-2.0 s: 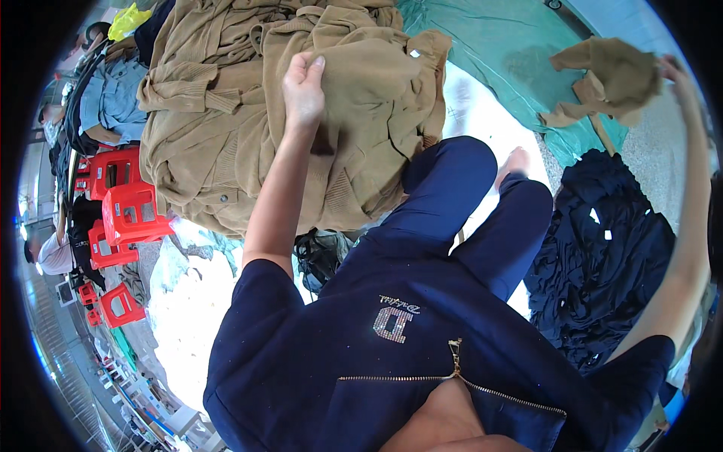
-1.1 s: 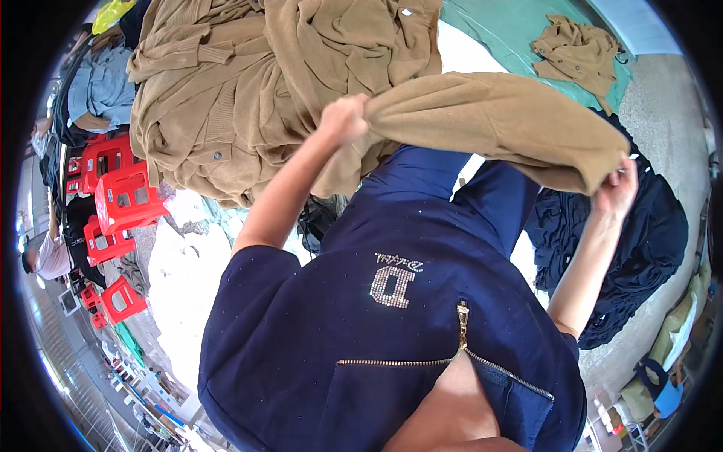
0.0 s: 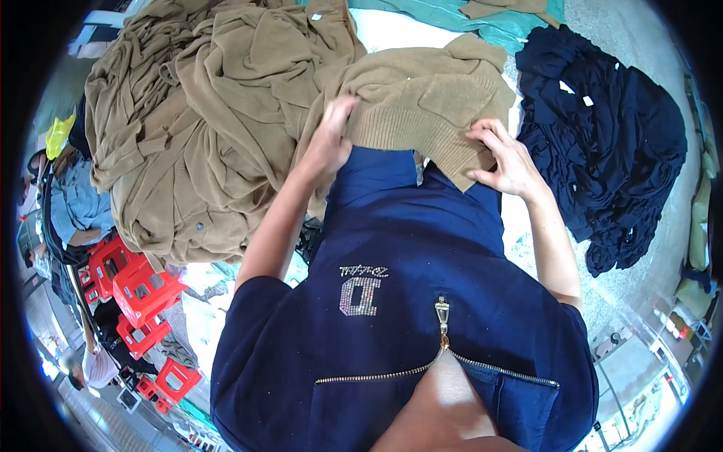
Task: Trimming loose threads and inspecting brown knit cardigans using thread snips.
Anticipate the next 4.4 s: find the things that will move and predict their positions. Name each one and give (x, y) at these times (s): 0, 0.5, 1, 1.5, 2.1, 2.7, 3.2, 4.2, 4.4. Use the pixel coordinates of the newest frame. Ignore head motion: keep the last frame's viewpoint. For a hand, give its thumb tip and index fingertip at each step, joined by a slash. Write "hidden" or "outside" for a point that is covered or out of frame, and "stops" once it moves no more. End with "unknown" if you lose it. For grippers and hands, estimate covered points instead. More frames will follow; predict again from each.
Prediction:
brown knit cardigan: (412, 102) (411, 87) (346, 47) outside (403, 141) (386, 134) (391, 127) (398, 134) (395, 139)
black thread snips: hidden hidden hidden hidden (548, 157) (589, 156) (625, 157) (460, 164) (446, 164)
left hand: (341, 136)/(354, 98) (422, 100)/(433, 54) (293, 10)/(305, 15) (91, 128)/(101, 103) (237, 138)/(210, 133) (256, 166)/(254, 168) (275, 52)/(269, 53) (402, 110)/(407, 105) (406, 112)/(411, 108)
right hand: (475, 173)/(472, 136) (497, 103)/(495, 95) (347, 93)/(357, 55) (636, 34)/(637, 23) (529, 152)/(525, 153) (536, 95)/(537, 90) (606, 137)/(612, 131) (445, 128)/(435, 114) (433, 134)/(428, 122)

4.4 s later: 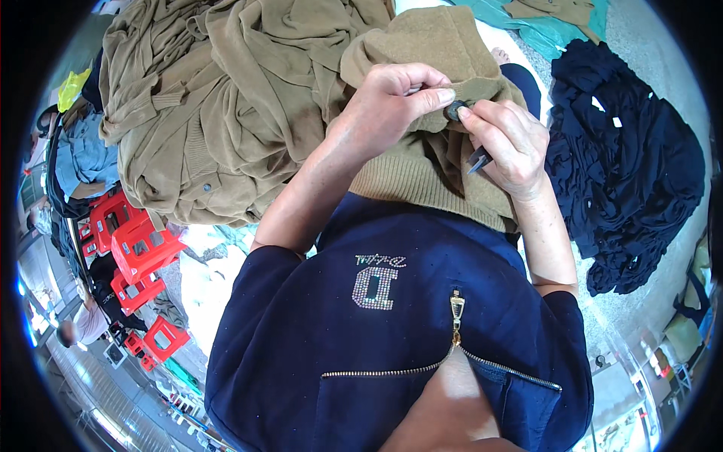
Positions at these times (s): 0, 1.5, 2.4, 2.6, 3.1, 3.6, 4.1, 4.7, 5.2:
brown knit cardigan: (432, 124) (433, 127) (434, 115) (433, 112) (430, 121) (425, 122) (412, 124) (438, 116) (434, 131)
black thread snips: (480, 159) hidden (484, 178) (483, 143) (483, 140) hidden hidden (496, 169) (497, 124)
left hand: (447, 99)/(452, 95) (359, 101)/(365, 88) (453, 136)/(457, 116) (448, 134)/(448, 106) (440, 126)/(429, 110) (343, 76)/(350, 68) (290, 91)/(298, 88) (461, 139)/(467, 107) (444, 115)/(439, 93)
right hand: (471, 126)/(469, 113) (492, 156)/(495, 145) (469, 142)/(470, 125) (458, 127)/(463, 97) (459, 119)/(465, 108) (495, 139)/(501, 134) (471, 153)/(471, 141) (475, 135)/(483, 120) (468, 114)/(481, 105)

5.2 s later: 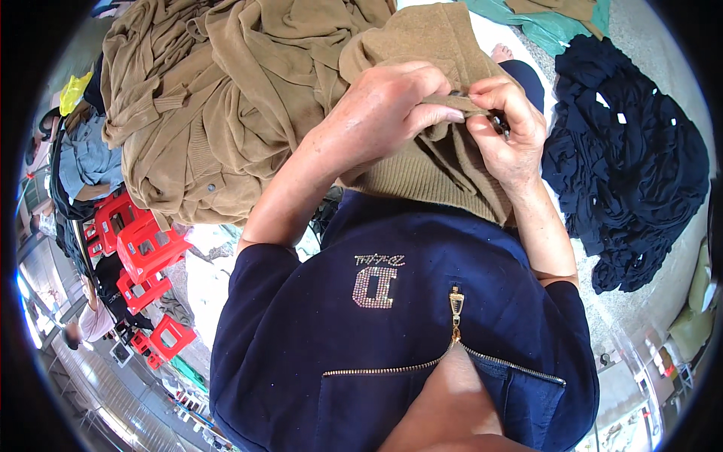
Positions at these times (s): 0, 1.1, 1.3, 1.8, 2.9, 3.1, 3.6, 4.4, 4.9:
brown knit cardigan: (435, 130) (435, 148) (441, 150) (439, 144) (454, 69) (509, 50) outside (598, 7) (598, 7)
brown knit cardigan: hidden hidden hidden hidden hidden hidden (301, 20) (301, 20) (324, 28)
black thread snips: (498, 122) (516, 226) (488, 213) (487, 190) (498, 153) (473, 140) hidden hidden (473, 74)
left hand: (445, 114)/(439, 91) (435, 85)/(442, 94) (475, 108)/(471, 111) (472, 115)/(471, 112) (440, 134)/(437, 122) (449, 136)/(444, 122) (336, 74)/(334, 76) (322, 25)/(312, 20) (407, 62)/(401, 38)
right hand: (469, 112)/(482, 103) (511, 159)/(514, 140) (478, 164)/(475, 141) (477, 143)/(484, 138) (474, 133)/(486, 125) (467, 148)/(447, 117) unknown

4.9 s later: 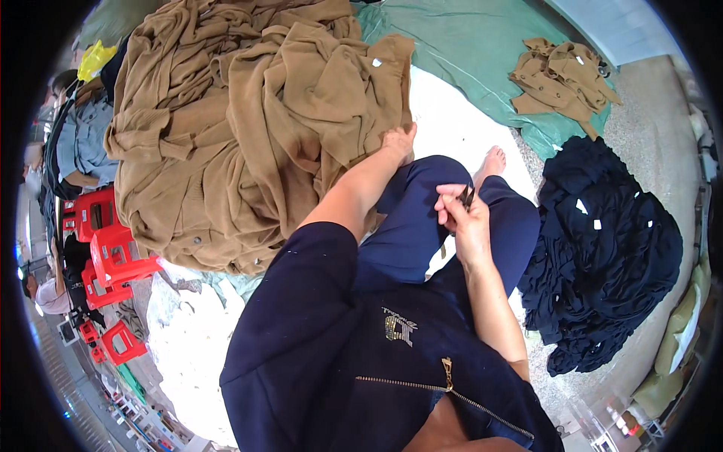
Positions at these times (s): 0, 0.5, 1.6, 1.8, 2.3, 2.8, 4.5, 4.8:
brown knit cardigan: (339, 107) (389, 149) (437, 262) (440, 273) (437, 242) (468, 273) (478, 292) (480, 285)
black thread snips: (467, 197) hidden (504, 347) (521, 274) hidden hidden (492, 308) (548, 316)
left hand: (407, 150)/(408, 124) (397, 77)/(392, 77) (301, 272)/(299, 275) (347, 165)/(341, 162) (373, 145)/(371, 137) outside (502, 282)/(495, 285) (422, 246)/(433, 225)
right hand: (445, 195)/(440, 190) (412, 132)/(431, 110) (491, 360)/(491, 352) (522, 264)/(515, 263) (515, 234)/(506, 229) (592, 269)/(590, 259) (487, 300)/(505, 294) (540, 301)/(550, 294)

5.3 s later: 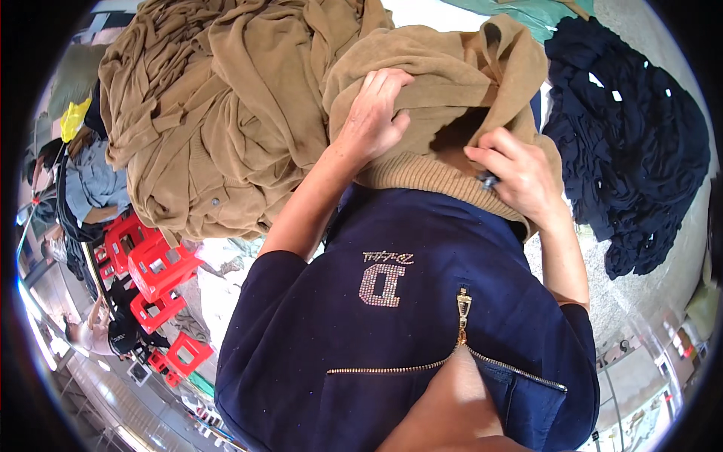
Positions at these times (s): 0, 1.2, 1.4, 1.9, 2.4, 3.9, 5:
brown knit cardigan: (441, 119) (408, 107) (430, 128) (433, 109) (434, 116) (436, 107) (429, 119)
black thread snips: (487, 180) hidden hidden hidden (478, 124) hidden (490, 126)
left hand: (407, 112)/(409, 85) outside (480, 59)/(476, 58) (425, 55)/(428, 57) (437, 77)/(438, 65) (357, 94)/(358, 93) (453, 116)/(457, 81)

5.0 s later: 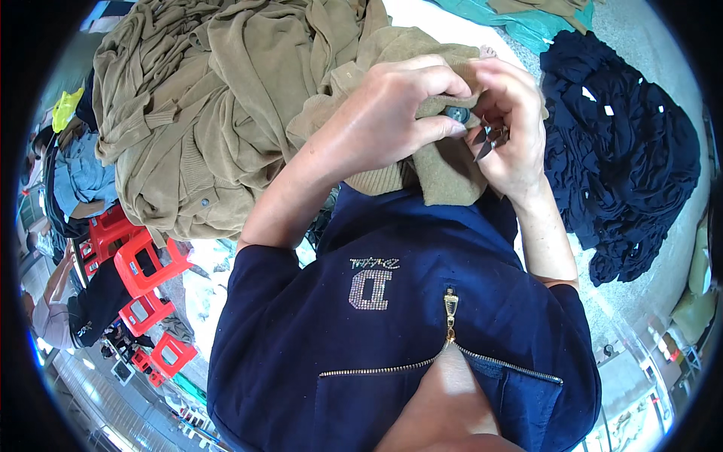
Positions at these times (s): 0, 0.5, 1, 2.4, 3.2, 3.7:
brown knit cardigan: (429, 130) (412, 115) (395, 106) (442, 131) (431, 130) (435, 115)
black thread snips: (489, 140) (491, 115) (479, 99) (511, 167) (502, 125) (517, 135)
left hand: (453, 128)/(459, 94) (451, 102)/(439, 96) (445, 88)/(437, 84) (483, 111)/(486, 92) (455, 114)/(446, 91) (403, 64)/(399, 56)
right hand: (460, 121)/(472, 85) (474, 104)/(474, 95) (464, 91)/(471, 85) (496, 126)/(499, 113) (478, 107)/(482, 99) (499, 133)/(506, 115)

